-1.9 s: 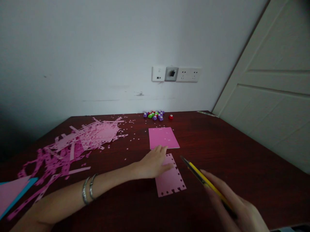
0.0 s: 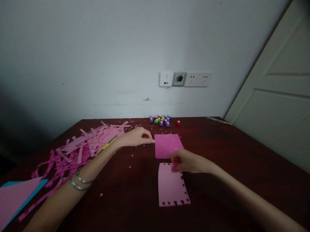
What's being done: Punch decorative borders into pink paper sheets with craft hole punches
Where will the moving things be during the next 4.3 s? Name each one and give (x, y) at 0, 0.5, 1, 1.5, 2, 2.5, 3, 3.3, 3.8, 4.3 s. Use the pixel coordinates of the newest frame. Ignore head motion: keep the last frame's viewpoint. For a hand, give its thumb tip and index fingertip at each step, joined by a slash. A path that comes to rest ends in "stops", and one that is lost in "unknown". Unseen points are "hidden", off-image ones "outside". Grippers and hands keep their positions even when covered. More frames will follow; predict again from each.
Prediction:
light pink sheet with punched border: (173, 184) (175, 148) (177, 153) (175, 155) (178, 158) (176, 154) (171, 150) (177, 152) (174, 149) (176, 153)
left hand: (154, 141)/(152, 144) (167, 142)/(163, 145) (168, 143)/(164, 146) (169, 142)/(166, 145) (169, 142)/(165, 145) (169, 140)/(166, 143) (167, 141)/(164, 144) (168, 142)/(165, 144) (170, 139)/(167, 142) (170, 139)/(166, 144)
right hand: (174, 170)/(175, 169) (173, 140)/(176, 144) (169, 144)/(174, 147) (169, 146)/(166, 148) (168, 146)/(168, 150) (169, 145)/(168, 148) (170, 144)/(167, 144) (170, 144)/(167, 143) (169, 144)/(166, 144) (170, 147)/(165, 146)

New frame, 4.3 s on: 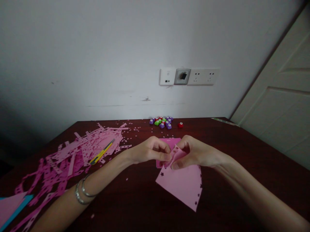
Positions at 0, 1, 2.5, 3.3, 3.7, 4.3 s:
light pink sheet with punched border: (181, 179) (178, 152) (159, 164) (164, 179) (166, 160) (179, 169)
left hand: (174, 159)/(169, 163) (167, 151)/(165, 150) (167, 151)/(166, 152) (167, 156)/(166, 157) (164, 140)/(163, 142) (162, 143)/(167, 136)
right hand: (174, 171)/(166, 165) (173, 142)/(176, 139) (164, 144)/(169, 153) (166, 148)/(171, 159) (174, 136)/(172, 149) (172, 150)/(171, 155)

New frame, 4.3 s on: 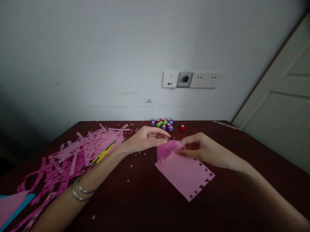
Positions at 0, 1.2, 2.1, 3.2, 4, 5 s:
light pink sheet with punched border: (185, 171) (188, 160) (164, 170) (169, 164) (170, 167) (174, 160)
left hand: (167, 144)/(172, 137) (171, 160)/(170, 160) (173, 152)/(172, 154) (174, 151)/(172, 154) (173, 150)/(173, 151) (174, 150)/(174, 149)
right hand: (178, 151)/(177, 157) (183, 140)/(180, 146) (178, 149)/(179, 159) (173, 146)/(175, 156) (174, 147)/(176, 155) (176, 144)/(182, 154)

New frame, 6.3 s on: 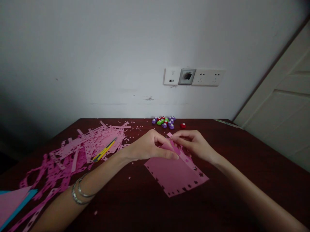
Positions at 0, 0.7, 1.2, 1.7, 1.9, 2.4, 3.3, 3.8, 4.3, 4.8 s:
light pink sheet with punched border: (173, 171) (140, 139) (147, 126) (160, 158) (165, 162) (165, 143) (168, 160) (169, 165) (170, 165) (172, 167)
narrow pink punched paper strip: (186, 157) (147, 150) (123, 146) (123, 146) (123, 146) (123, 146) hidden hidden hidden hidden
left hand: (178, 159)/(176, 159) (143, 120)/(142, 124) (146, 114)/(146, 118) (156, 133)/(157, 133) (156, 136)/(156, 139) (148, 131)/(147, 135) (167, 143)/(165, 144) stops

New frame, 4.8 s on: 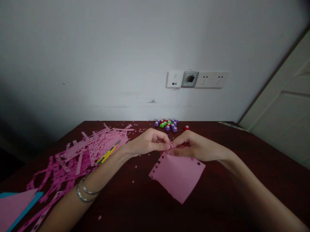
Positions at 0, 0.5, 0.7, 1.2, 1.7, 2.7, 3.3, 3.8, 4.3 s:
light pink sheet with punched border: (177, 173) (173, 162) (174, 164) (174, 162) (175, 166) (176, 159) (172, 131) (176, 129) (182, 126)
left hand: (173, 149)/(169, 151) (170, 146)/(167, 148) (172, 148)/(169, 149) (172, 149)/(168, 150) (174, 150)/(168, 153) (169, 152)/(166, 155) (164, 128)/(163, 132) (169, 140)/(170, 140) (168, 142)/(165, 144)
right hand: (171, 156)/(175, 162) (171, 154)/(170, 156) (171, 157)/(165, 155) (171, 155)/(168, 154) (171, 159)/(170, 160) (174, 151)/(171, 152) (175, 130)/(170, 133) (181, 123)/(179, 124) (185, 122)/(185, 123)

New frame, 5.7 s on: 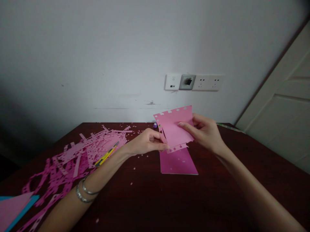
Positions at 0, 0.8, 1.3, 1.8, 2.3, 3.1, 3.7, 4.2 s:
light pink sheet with punched border: (175, 128) (180, 128) (181, 164) (176, 168) (181, 174) (183, 172) (183, 174) (186, 179)
left hand: (170, 150)/(167, 150) (166, 155)/(165, 156) (162, 142)/(162, 145) (172, 151)/(167, 155) (172, 152)/(167, 156) (171, 150)/(165, 154) (172, 151)/(166, 155) (172, 152)/(167, 157)
right hand: (180, 124)/(182, 127) (184, 126)/(182, 128) (179, 157)/(181, 160) (173, 154)/(171, 158) (174, 158)/(169, 159) (172, 157)/(167, 158) (172, 158)/(170, 161) (174, 159)/(173, 163)

